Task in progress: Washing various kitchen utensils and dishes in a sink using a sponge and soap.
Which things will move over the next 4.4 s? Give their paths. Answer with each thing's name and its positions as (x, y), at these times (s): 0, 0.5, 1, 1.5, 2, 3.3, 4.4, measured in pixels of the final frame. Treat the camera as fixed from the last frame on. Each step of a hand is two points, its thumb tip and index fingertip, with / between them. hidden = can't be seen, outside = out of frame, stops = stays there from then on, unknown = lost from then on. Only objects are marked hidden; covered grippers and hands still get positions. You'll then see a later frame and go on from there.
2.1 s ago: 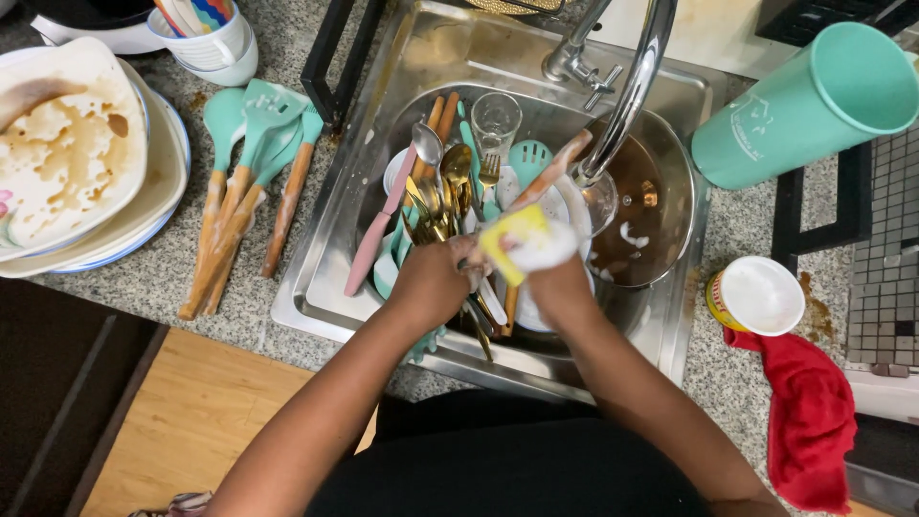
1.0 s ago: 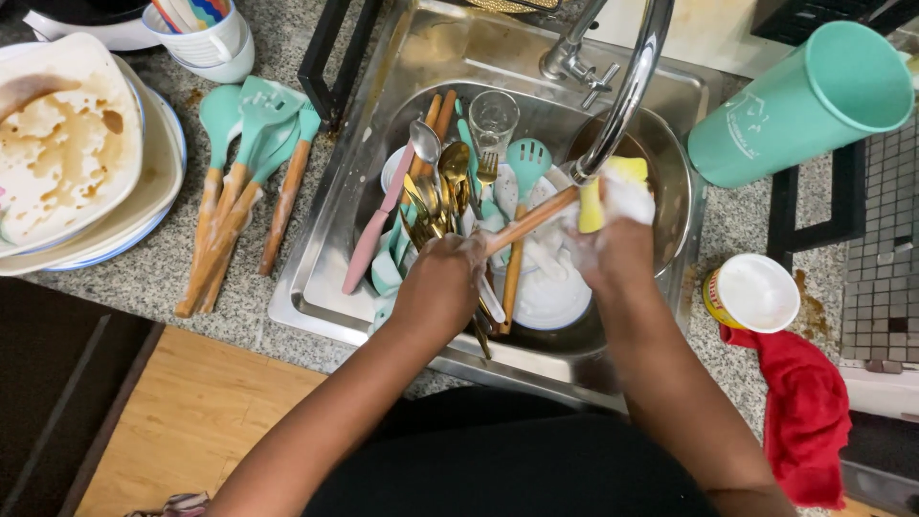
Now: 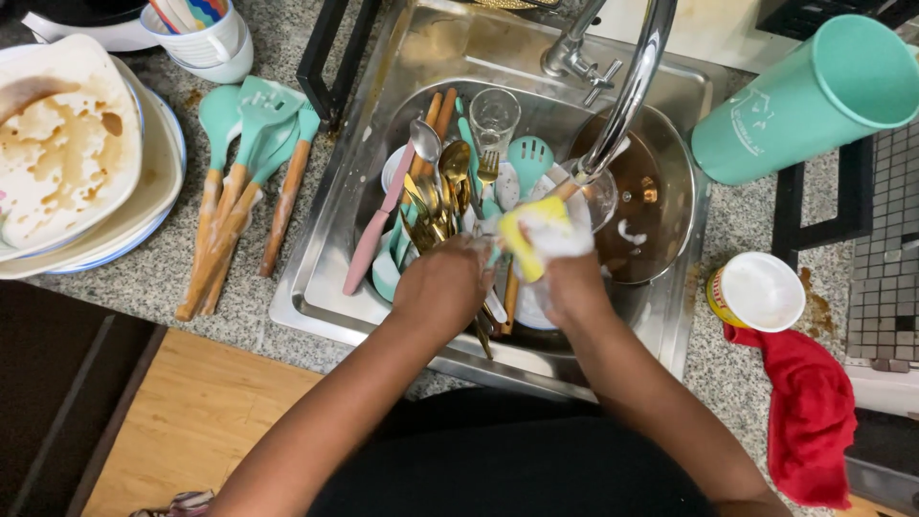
yellow soapy sponge: (536, 234) (641, 182) (570, 219) (571, 218) (603, 208) (466, 249) (474, 251)
teal pasta server with wooden handle: (492, 254) (499, 266) (500, 260) (498, 258) (480, 279) (215, 87) (227, 177)
left hand: (490, 271)/(482, 256) (488, 292)/(478, 278) (501, 288)/(496, 269) (484, 288)/(482, 265) (452, 306)/(465, 288) (207, 136)/(182, 90) (305, 224)/(311, 200)
right hand: (528, 224)/(547, 194) (646, 163)/(621, 177) (568, 204)/(558, 195) (560, 206)/(561, 194) (623, 182)/(606, 184) (462, 239)/(465, 227) (468, 241)/(484, 228)

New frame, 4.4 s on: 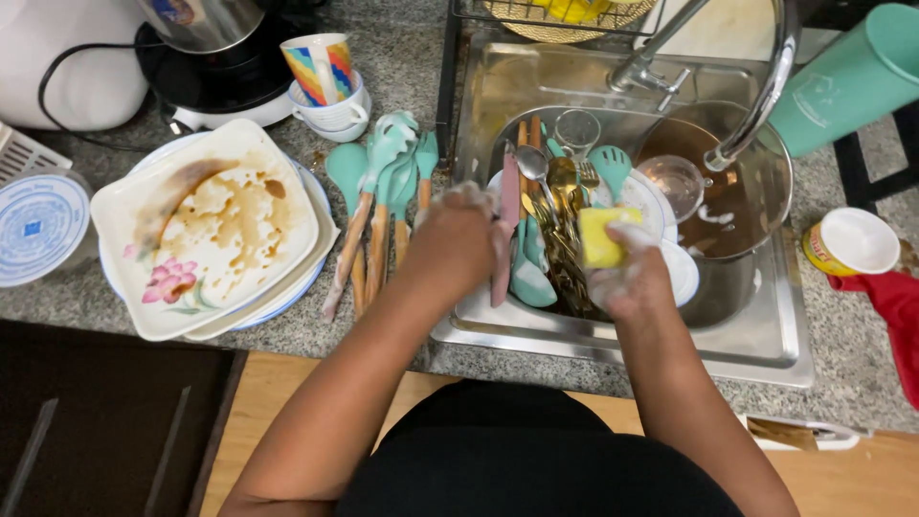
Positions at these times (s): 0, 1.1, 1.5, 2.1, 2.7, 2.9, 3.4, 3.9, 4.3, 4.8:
yellow soapy sponge: (609, 236) (667, 249) (720, 250) (683, 206) (605, 215) (631, 195) (667, 194) (665, 180) (656, 181) (830, 177)
teal slotted spoon with wooden handle: (613, 201) (622, 223) (618, 214) (585, 240) (569, 270) (568, 271) (576, 270) (579, 273) (579, 278) (628, 288)
left hand: (502, 227)/(491, 208) (658, 258)/(654, 251) (664, 232)/(636, 228) (643, 237)/(646, 236) (623, 264)/(622, 252) (620, 265)/(619, 252) (620, 254)/(621, 248) (625, 258)/(630, 261) (631, 257)/(633, 261) (689, 268)/(687, 267)
right hand: (608, 226)/(610, 214) (643, 285)/(654, 269) (694, 275)/(699, 273) (678, 214)/(688, 188) (622, 228)/(618, 220) (632, 213)/(634, 196) (670, 205)/(665, 196) (661, 190)/(675, 167) (650, 200)/(656, 172) (822, 189)/(818, 182)

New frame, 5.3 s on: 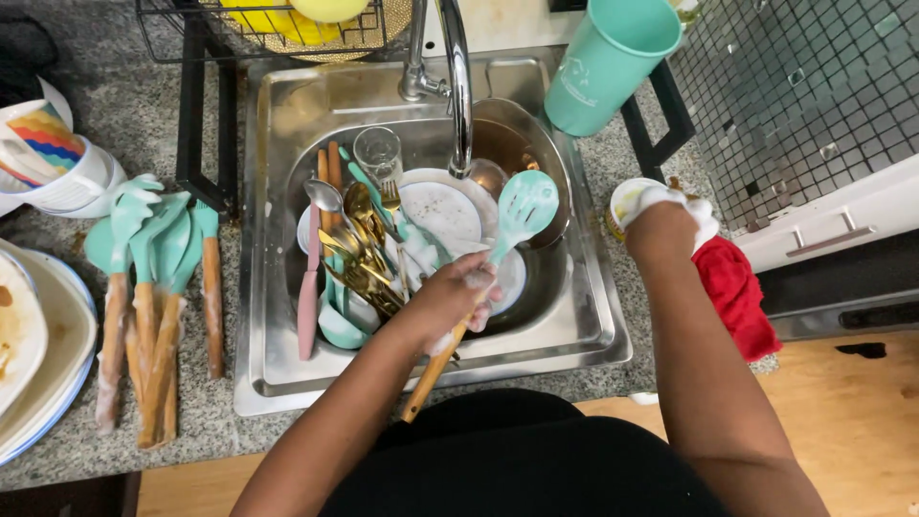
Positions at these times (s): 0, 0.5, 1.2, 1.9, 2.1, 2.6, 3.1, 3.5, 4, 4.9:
yellow soapy sponge: (640, 205) (588, 180) (464, 214) (519, 179) (518, 168) (498, 172) (458, 230) (520, 150) (451, 211) (514, 174)
teal slotted spoon with wooden handle: (481, 286) (464, 294) (436, 298) (441, 286) (433, 284) (448, 285) (442, 287) (440, 277) (428, 277) (444, 280)
left hand: (492, 276)/(499, 258) (473, 277)/(483, 263) (450, 282)/(458, 276) (446, 270)/(454, 258) (450, 267)/(440, 236) (462, 279)/(458, 240) (454, 286)/(461, 253) (454, 267)/(449, 240) (445, 260)/(446, 239) (453, 293)/(460, 276)
right hand: (633, 218)/(652, 206) (584, 196)/(581, 179) (465, 224)/(457, 210) (522, 162)/(516, 163) (513, 178)/(505, 172) (483, 185)/(484, 165) (459, 245)/(461, 214) (508, 156)/(507, 150) (452, 229)/(450, 196) (491, 179)/(480, 172)

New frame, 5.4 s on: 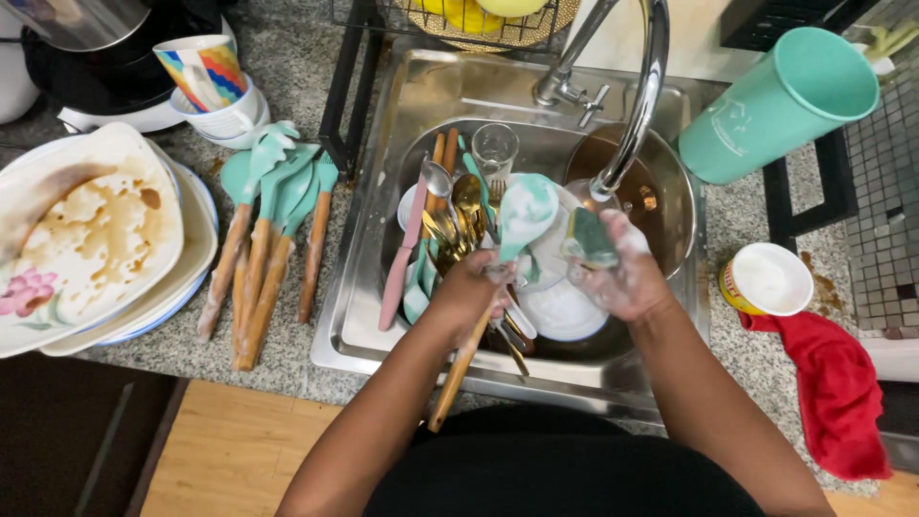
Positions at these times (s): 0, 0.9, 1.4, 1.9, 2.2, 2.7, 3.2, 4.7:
yellow soapy sponge: (589, 237) (590, 206) (544, 248) (594, 223) (537, 233) (591, 211) (530, 238) (507, 259)
teal slotted spoon with wooden handle: (491, 296) (499, 310) (500, 305) (494, 294) (495, 290) (511, 297) (517, 279) (465, 238)
left hand: (513, 268)/(517, 264) (520, 290)/(518, 266) (515, 285)/(520, 270) (506, 274)/(511, 266) (514, 279)/(522, 247) (522, 282)/(527, 253) (510, 272)/(508, 245) (391, 159)/(411, 147)
right hand: (615, 215)/(589, 215) (573, 215)/(578, 197) (553, 236)/(547, 216) (602, 213)/(581, 205) (532, 233)/(540, 210) (587, 201)/(572, 194) (548, 232)/(519, 220) (503, 244)/(486, 251)

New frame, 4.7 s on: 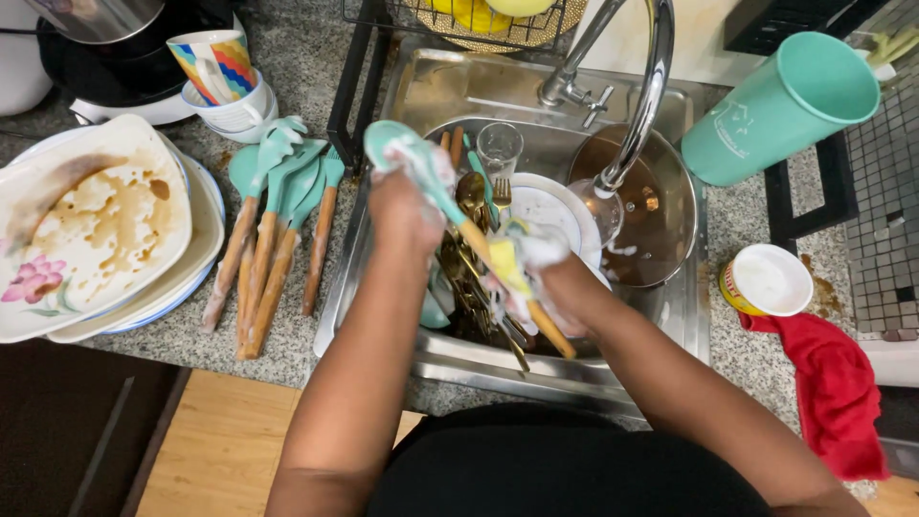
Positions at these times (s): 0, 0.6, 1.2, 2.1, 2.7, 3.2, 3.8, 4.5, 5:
yellow soapy sponge: (513, 256) (563, 225) (569, 227) (531, 255) (524, 259) (597, 206) (542, 248) (577, 240) (494, 269)
teal slotted spoon with wooden handle: (471, 234) (519, 213) (530, 253) (523, 255) (524, 259) (518, 268) (514, 266) (484, 234) (404, 207)
left hand: (399, 156)/(419, 144) (374, 188)/(455, 160) (475, 268)/(533, 242) (520, 299)/(538, 260) (516, 304)/(535, 264) (510, 298)/(524, 252) (497, 295)/(506, 268) (461, 243)/(463, 240) (444, 213)/(352, 185)
right hand: (509, 240)/(493, 248) (561, 230)/(559, 216) (566, 228)/(565, 215) (532, 276)/(529, 242) (526, 265)/(519, 255) (587, 207)/(577, 196) (532, 253)/(531, 236) (551, 251)/(559, 227) (475, 278)/(485, 263)

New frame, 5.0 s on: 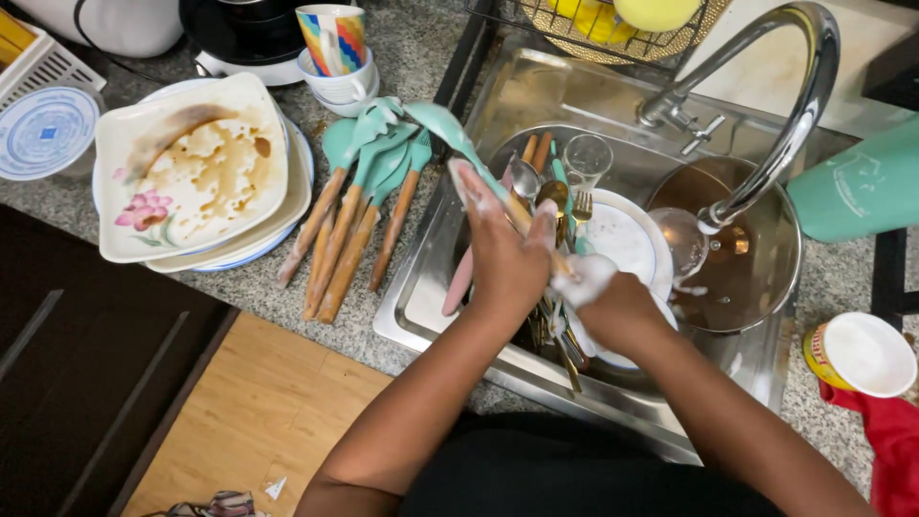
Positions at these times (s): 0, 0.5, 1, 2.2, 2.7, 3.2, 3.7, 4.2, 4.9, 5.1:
yellow soapy sponge: (579, 276) (553, 275) (570, 268) (608, 290) (648, 308) (672, 306) (704, 276) (698, 279) (679, 273) (680, 269)
teal slotted spoon with wooden handle: (505, 198) (406, 195) (395, 217) (407, 210) stops
teal and steel tongs: (566, 208) (566, 208) (566, 208) (566, 208) (601, 227) (648, 197) (695, 150) (586, 237) (577, 278) (562, 286)
gold fork: (580, 221) (580, 221) (580, 221) (580, 221) (593, 220) (618, 228) (580, 303) (578, 232) stops
left hand: (546, 211)/(463, 168) (431, 228)/(403, 177) (409, 225)/(393, 176) (586, 274)/(597, 253) (576, 278)/(586, 261) (570, 279)/(587, 259) (570, 286)/(585, 267) (619, 250)/(652, 207) (560, 285)/(537, 285) (575, 285)/(547, 277)
right hand: (558, 282)/(568, 268) (528, 285)/(525, 269) (543, 279)/(537, 249) (594, 288)/(592, 290) (642, 286)/(628, 286) (668, 286)/(653, 285) (706, 254)/(691, 251) (685, 267)/(689, 259) (665, 263)/(658, 266) (668, 258)/(661, 254)

